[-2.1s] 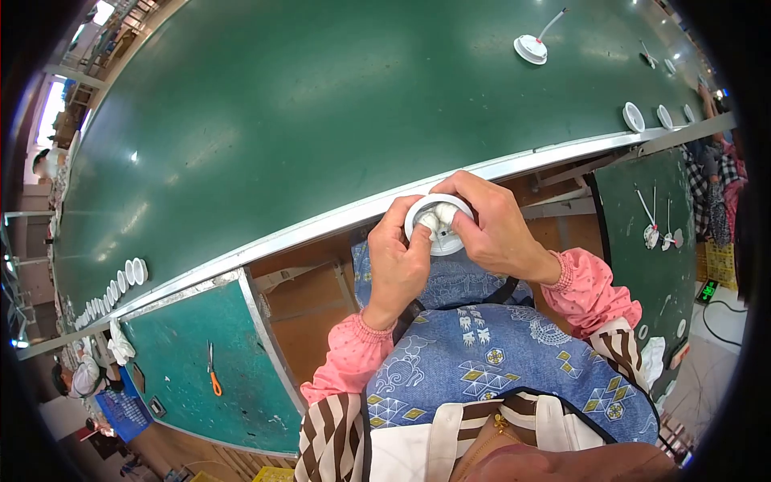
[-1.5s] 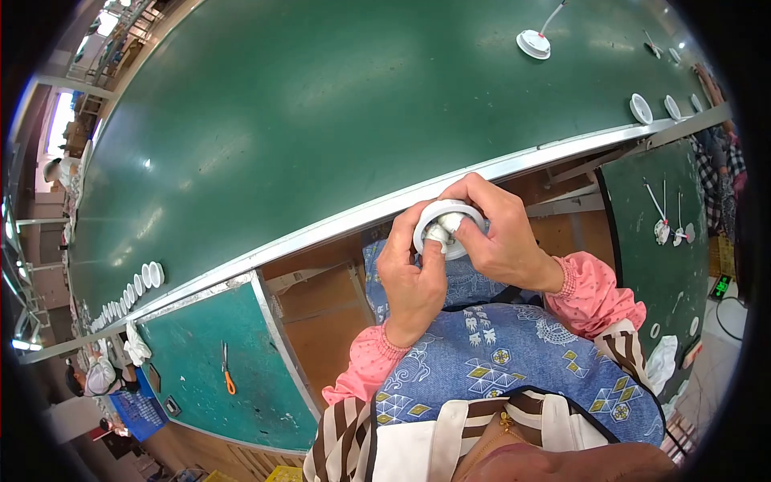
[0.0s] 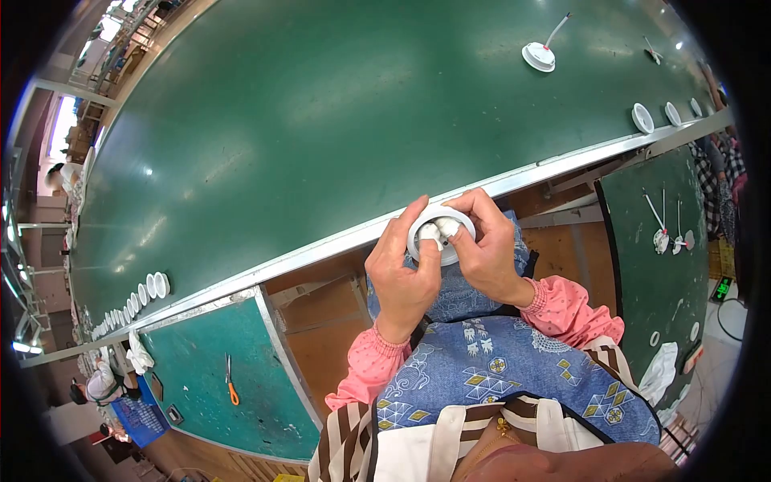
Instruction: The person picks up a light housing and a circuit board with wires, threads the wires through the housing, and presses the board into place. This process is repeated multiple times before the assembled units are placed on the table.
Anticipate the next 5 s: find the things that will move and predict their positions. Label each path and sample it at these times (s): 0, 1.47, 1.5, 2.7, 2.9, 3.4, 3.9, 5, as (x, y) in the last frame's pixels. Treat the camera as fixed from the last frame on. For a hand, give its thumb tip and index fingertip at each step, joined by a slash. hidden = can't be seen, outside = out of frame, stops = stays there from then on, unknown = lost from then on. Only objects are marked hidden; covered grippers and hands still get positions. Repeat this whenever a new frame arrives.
white round light housing with wired board: (441, 234) (479, 225) (477, 226) (529, 170) (513, 91) (524, 71) stops
circuit board with white wire: (660, 241) (660, 241) (660, 241) (660, 241) (660, 241) (662, 244) (636, 227) (584, 213)
left hand: (425, 233)/(421, 203) (430, 221)/(451, 205) (433, 222)/(453, 207) (509, 130)/(520, 123) (504, 58)/(512, 51) (512, 113)/(515, 95) (591, 221)/(619, 196) (535, 236)/(539, 222)
right hand: (449, 222)/(447, 211) (487, 190)/(453, 189) (480, 192)/(450, 192) (572, 162)/(529, 162) (608, 208)/(585, 201) (655, 244)/(669, 243) (625, 241)/(643, 209) (589, 209)/(578, 199)

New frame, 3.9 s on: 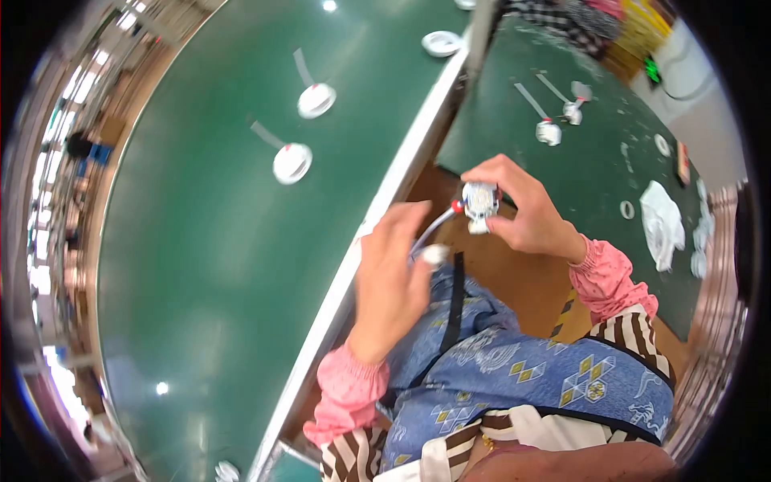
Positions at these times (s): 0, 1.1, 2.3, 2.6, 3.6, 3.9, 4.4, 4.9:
white round light housing: (225, 476) (225, 476) (223, 480) (222, 458) (247, 338) (262, 345) (279, 355) (293, 353)
circuit board with white wire: (479, 201) (412, 251) (346, 261) (325, 282) (302, 298) (298, 335) (299, 340) (308, 347)
left hand: (419, 257)/(424, 209) (389, 305)/(387, 288) (237, 464)/(228, 481) (232, 449)/(222, 463) (280, 340)/(237, 315) (296, 351)/(250, 319) (319, 357)/(264, 329) (333, 349)/(277, 325)
right hand: (487, 217)/(469, 179) (407, 249)/(397, 244) (343, 268)/(332, 248) (323, 287)/(312, 269) (296, 295)/(290, 276) (297, 335)/(285, 322) (313, 333)/(285, 335) (319, 339)/(300, 342)

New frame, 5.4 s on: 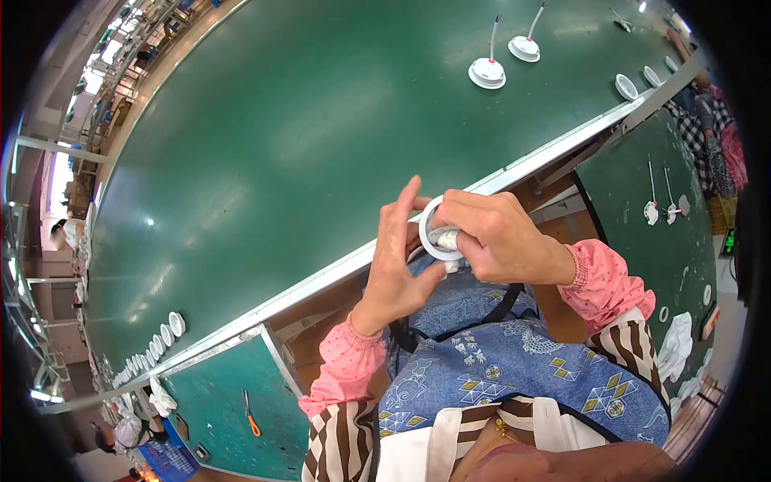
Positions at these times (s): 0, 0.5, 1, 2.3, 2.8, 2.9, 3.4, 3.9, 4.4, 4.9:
white round light housing: (442, 229) (466, 237) (470, 259) (456, 243) (437, 252) (433, 244) (436, 242) (441, 245) (449, 231) (448, 256)
circuit board with white wire: (445, 236) (471, 240) (481, 258) hidden (441, 254) (436, 250) (439, 243) (441, 248) (444, 230) (447, 259)
left hand: (445, 265)/(413, 182) (459, 255)/(459, 249) (448, 273)/(464, 272) (447, 268)/(458, 270) (441, 273)/(422, 226) (432, 265)/(414, 222) (433, 254)/(417, 223) (431, 249)/(426, 225) (429, 250)/(409, 219) (431, 256)/(419, 234)
right hand: (465, 235)/(449, 228) (489, 240)/(473, 235) (471, 278)/(449, 241) (441, 248)/(436, 233) (450, 269)/(411, 223) (457, 260)/(427, 215) (460, 233)/(459, 226) (458, 236)/(441, 218) (458, 221)/(452, 207) (456, 246)/(452, 231)

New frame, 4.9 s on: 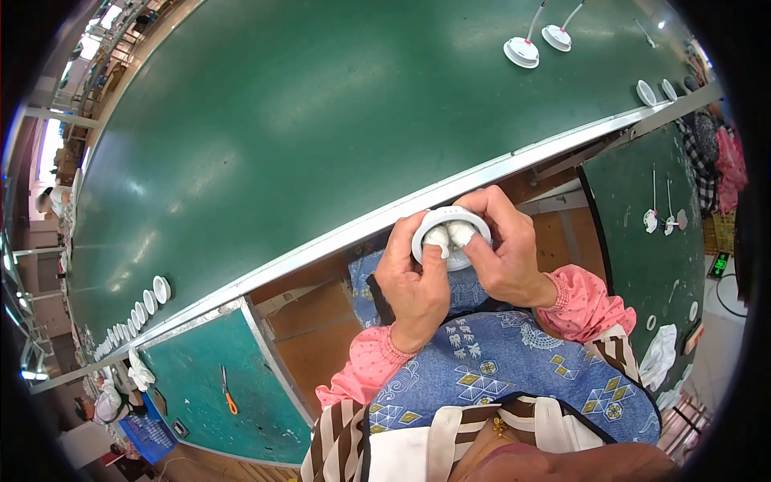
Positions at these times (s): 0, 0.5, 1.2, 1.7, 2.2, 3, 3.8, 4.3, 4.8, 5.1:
white round light housing: (452, 237) (456, 199) (472, 200) (457, 218) (440, 196) (405, 205) (408, 212) (407, 217) (418, 220) (431, 223)
circuit board with white wire: (451, 241) (452, 198) hidden hidden hidden (404, 200) (409, 214) (410, 220) hidden hidden
left hand: (433, 236)/(422, 211) (404, 226)/(409, 207) (416, 204)/(435, 181) (409, 188)/(421, 196) (413, 187)/(406, 165) (390, 216)/(377, 186) (397, 202)/(393, 183) (396, 206)/(394, 190) (399, 209)/(402, 189) (408, 212)/(413, 190)
right hand: (462, 228)/(459, 212) (464, 193)/(462, 182) (469, 187)/(444, 172) (457, 188)/(443, 198) (447, 160)/(430, 168) (424, 203)/(409, 178) (424, 202)/(417, 191) (424, 206)/(415, 196) (435, 210)/(425, 195) (443, 212)/(432, 194)

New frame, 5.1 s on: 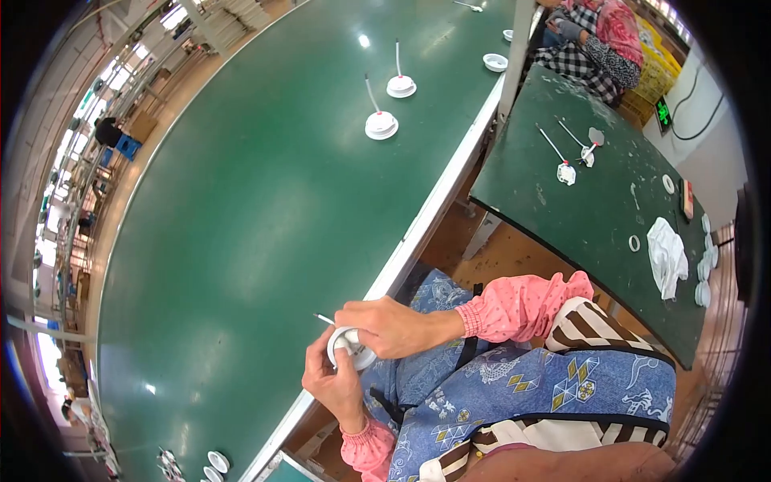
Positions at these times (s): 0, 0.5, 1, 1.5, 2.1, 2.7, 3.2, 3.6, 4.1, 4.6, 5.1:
white round light housing: (352, 348) (352, 330) (355, 123) (357, 148) stops
white round light housing: (218, 462) (218, 462) (217, 459) (225, 404) (289, 292) (287, 290) (287, 290) (287, 290) (287, 290) (296, 286) (330, 281)
circuit board with white wire: (566, 174) (566, 174) (566, 174) (566, 174) (565, 170) (424, 286) (402, 314) (410, 287) (413, 275) (408, 234) (379, 259)
left hand: (339, 346)/(332, 329) (347, 337)/(324, 318) (230, 457)/(216, 472) (235, 398)/(222, 399) (298, 296)/(271, 274) (404, 308)/(414, 302) (387, 329)/(394, 320) (373, 342)/(365, 329) (372, 357)/(372, 344) (317, 298)/(274, 276) (338, 303)/(309, 268)
right hand: (359, 333)/(344, 326) (368, 302)/(349, 300) (362, 122)/(345, 118) (428, 220)/(419, 213) (566, 174)/(573, 168) (422, 285)/(409, 279) (396, 317)/(394, 315) (399, 283)/(400, 287) (403, 269)/(407, 270) (407, 225)/(403, 223) (374, 255)/(373, 252)

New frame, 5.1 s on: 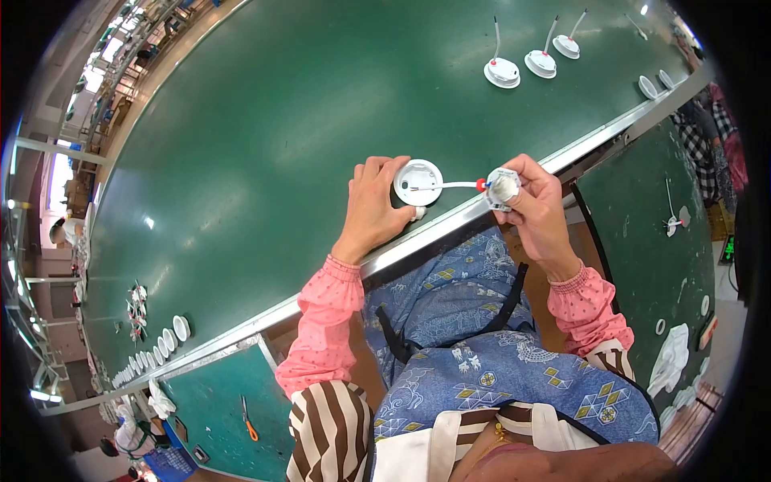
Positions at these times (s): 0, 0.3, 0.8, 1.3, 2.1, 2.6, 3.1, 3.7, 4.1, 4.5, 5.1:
white round light housing: (418, 183) (420, 188) (443, 210) (441, 223) (453, 234) (454, 239) (466, 254) (461, 283) (457, 277) (453, 270) (438, 258)
circuit board with white wire: (502, 189) (484, 194) (455, 205) (452, 229) (471, 241) (472, 248) (482, 245) (464, 283) (457, 279) (451, 275) (436, 269)
left hand: (413, 210)/(402, 159) (420, 215)/(402, 169) (447, 236)/(424, 186) (450, 246)/(421, 201) (438, 263)/(419, 204) (440, 259)/(443, 245) (443, 279)/(450, 278) (430, 302)/(451, 297) (429, 298)/(443, 285) (428, 298)/(435, 257) (437, 291)/(413, 240)
right hand: (499, 183)/(497, 180) (480, 194)/(478, 190) (467, 210)/(464, 196) (462, 229)/(455, 219) (470, 244)/(465, 233) (476, 252)/(474, 243) (467, 290)/(448, 250) (461, 310)/(441, 279) (452, 320)/(436, 274) (452, 291)/(428, 239) (467, 258)/(461, 250)

